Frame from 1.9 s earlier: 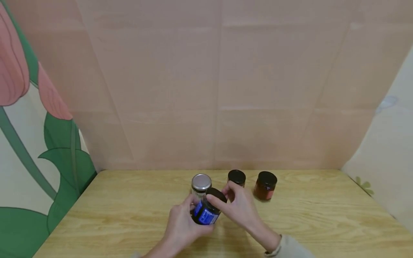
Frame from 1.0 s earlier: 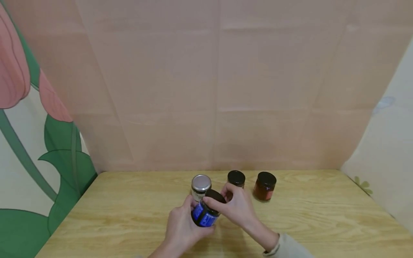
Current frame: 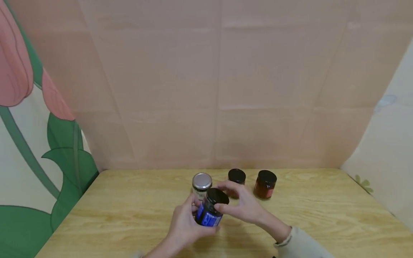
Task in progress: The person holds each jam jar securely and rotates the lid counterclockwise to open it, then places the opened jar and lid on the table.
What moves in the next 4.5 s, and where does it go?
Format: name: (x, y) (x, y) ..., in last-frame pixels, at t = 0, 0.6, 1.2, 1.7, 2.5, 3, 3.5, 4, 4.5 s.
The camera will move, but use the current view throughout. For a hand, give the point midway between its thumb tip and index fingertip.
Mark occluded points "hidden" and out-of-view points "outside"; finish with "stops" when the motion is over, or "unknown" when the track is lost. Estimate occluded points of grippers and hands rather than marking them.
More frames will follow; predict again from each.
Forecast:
blue-labelled jam jar: (209, 213) (207, 210) (206, 209) (207, 211) (207, 211) (207, 212) (206, 211) (206, 209) (203, 204)
left hand: (219, 217) (216, 215) (215, 213) (218, 214) (218, 215) (217, 218) (216, 216) (215, 215) (213, 209)
right hand: (222, 197) (223, 197) (220, 197) (222, 197) (226, 199) (225, 200) (225, 199) (226, 195) (230, 192)

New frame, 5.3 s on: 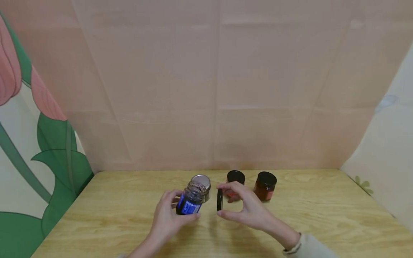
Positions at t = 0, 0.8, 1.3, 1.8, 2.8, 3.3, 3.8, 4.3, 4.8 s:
blue-labelled jam jar: (191, 200) (185, 195) (182, 193) (176, 189) (172, 188) stops
black jar lid with white lining: (219, 200) (216, 206) (214, 208) (208, 212) (189, 222) (180, 227) (173, 226) (168, 227) (168, 225)
left hand: (201, 205) (194, 200) (190, 197) (184, 194) (182, 192) stops
right hand: (225, 200) (222, 206) (218, 207) (213, 214) (196, 223) (187, 230) (181, 228) (176, 230) (176, 230)

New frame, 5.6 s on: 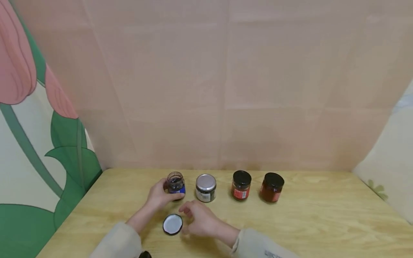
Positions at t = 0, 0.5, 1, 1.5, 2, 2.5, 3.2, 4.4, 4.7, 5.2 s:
white-labelled jam jar with silver lid: (206, 188) (206, 188) (206, 188) (206, 188) (206, 188) (206, 187) (206, 188) (209, 191) (210, 191) (212, 193)
left hand: (184, 188) (182, 176) (193, 171) (206, 173) (214, 179) (215, 188) (215, 192) (218, 193) (220, 194) (221, 197)
right hand: (188, 224) (207, 208) (223, 200) (235, 198) (239, 198) (239, 199) (237, 198) (229, 187) (226, 187) (226, 189)

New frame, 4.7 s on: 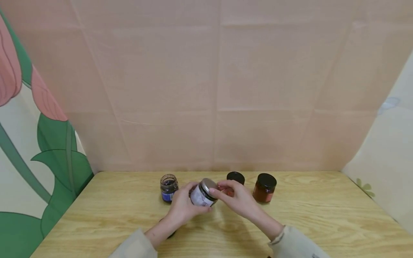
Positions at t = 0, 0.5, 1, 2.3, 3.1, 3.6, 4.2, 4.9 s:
white-labelled jam jar with silver lid: (204, 193) (206, 195) (206, 196) (208, 199) stops
left hand: (214, 196) (215, 199) (216, 201) (215, 205) stops
right hand: (220, 189) (220, 191) (220, 192) (221, 196) (221, 198) (220, 198) (219, 192) (221, 195)

